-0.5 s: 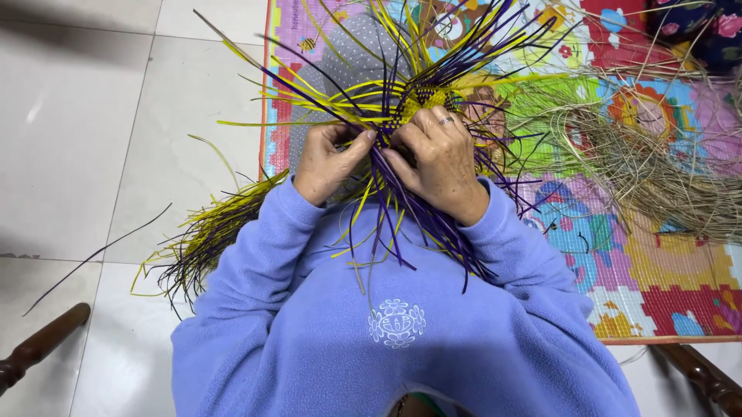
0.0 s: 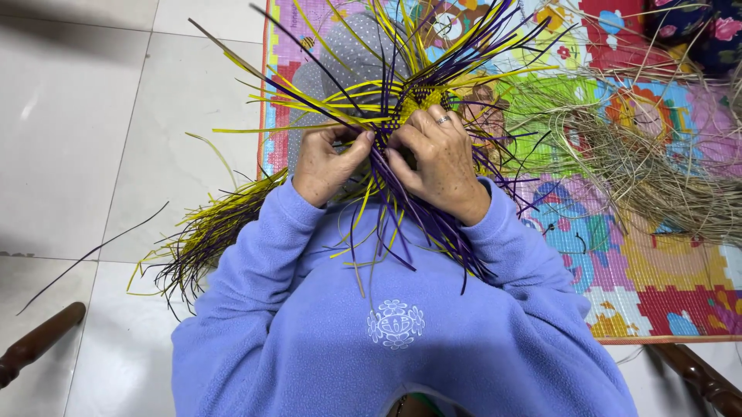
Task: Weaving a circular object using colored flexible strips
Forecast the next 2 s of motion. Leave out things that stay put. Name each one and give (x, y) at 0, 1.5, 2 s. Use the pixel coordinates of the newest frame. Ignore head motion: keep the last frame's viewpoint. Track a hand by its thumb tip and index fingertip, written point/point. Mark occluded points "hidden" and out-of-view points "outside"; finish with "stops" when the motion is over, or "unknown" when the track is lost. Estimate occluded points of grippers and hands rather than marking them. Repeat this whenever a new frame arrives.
purple and yellow woven piece with loose strips: (408, 125) (408, 150) (405, 152)
right hand: (386, 150)/(395, 146) (379, 118)/(360, 101) (379, 134)/(362, 116)

